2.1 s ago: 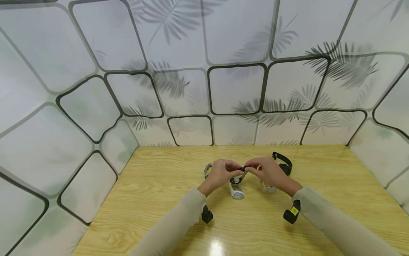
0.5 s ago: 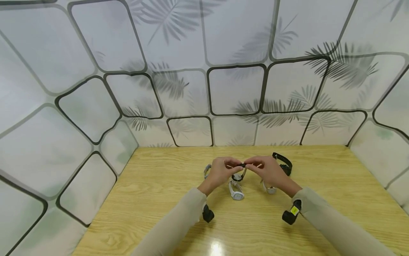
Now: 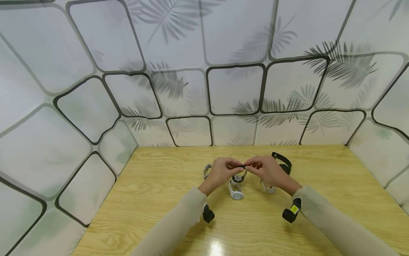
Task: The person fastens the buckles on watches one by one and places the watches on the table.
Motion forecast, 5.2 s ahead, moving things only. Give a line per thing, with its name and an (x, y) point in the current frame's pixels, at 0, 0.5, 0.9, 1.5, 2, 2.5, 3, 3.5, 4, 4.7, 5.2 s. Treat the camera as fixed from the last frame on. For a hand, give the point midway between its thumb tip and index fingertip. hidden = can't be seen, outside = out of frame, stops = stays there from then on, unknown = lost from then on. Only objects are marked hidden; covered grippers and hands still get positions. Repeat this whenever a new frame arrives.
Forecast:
small black watch: (239, 176) (239, 175) (239, 170) (242, 169) (243, 170) (246, 166) (244, 168) (244, 168) (244, 165) (239, 164) (238, 165)
left hand: (244, 168) (242, 167) (239, 161) (240, 160) (241, 162) (243, 165) (243, 167) (242, 166) (241, 163) (238, 162) (237, 164)

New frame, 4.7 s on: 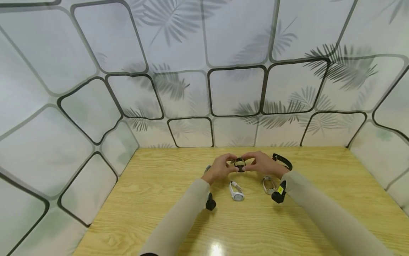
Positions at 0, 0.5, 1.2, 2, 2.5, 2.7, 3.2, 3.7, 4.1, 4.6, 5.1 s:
left hand: (238, 163) (238, 165) (237, 165) (238, 157) (244, 156) (248, 155) (267, 159) (276, 162) (276, 163) (278, 166) (277, 167)
right hand: (241, 163) (240, 164) (240, 165) (246, 154) (257, 152) (262, 151) (279, 155) (287, 162) (286, 164) (285, 166) (285, 167)

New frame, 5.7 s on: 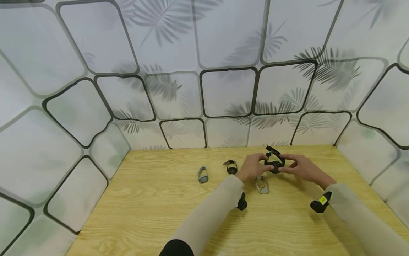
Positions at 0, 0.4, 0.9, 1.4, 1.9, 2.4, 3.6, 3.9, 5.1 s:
large black sports watch: (275, 161) (274, 159) (275, 158) (275, 159) (273, 161) (273, 162) (273, 169) (272, 170) (269, 176)

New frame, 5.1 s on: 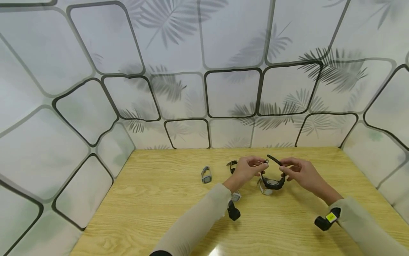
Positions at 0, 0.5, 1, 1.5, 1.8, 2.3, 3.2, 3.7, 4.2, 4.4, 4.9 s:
large black sports watch: (273, 176) (271, 176) (271, 175) (269, 176) (269, 176) (268, 176) (266, 171) stops
right hand: (279, 165) (278, 168) (278, 167) (276, 168) (276, 169) (274, 169) (273, 162) stops

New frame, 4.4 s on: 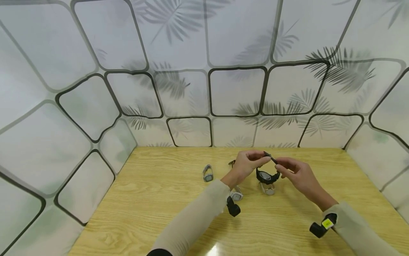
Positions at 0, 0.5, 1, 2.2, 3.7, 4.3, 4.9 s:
left hand: (268, 157) (268, 158) (268, 161) (270, 161) (268, 167) stops
right hand: (275, 163) (274, 164) (272, 163) (273, 167) (260, 158) (264, 156) (272, 152)

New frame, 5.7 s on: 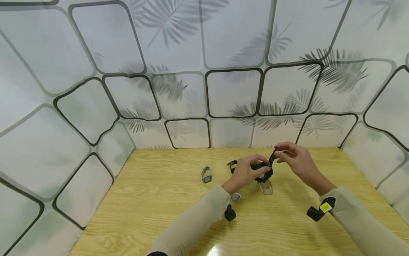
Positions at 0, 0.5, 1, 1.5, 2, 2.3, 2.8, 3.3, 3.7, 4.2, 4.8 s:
left hand: (269, 166) (270, 166) (271, 169) (270, 167) (270, 166) (269, 166) (271, 166) (268, 165) (267, 165) (266, 164) (258, 165)

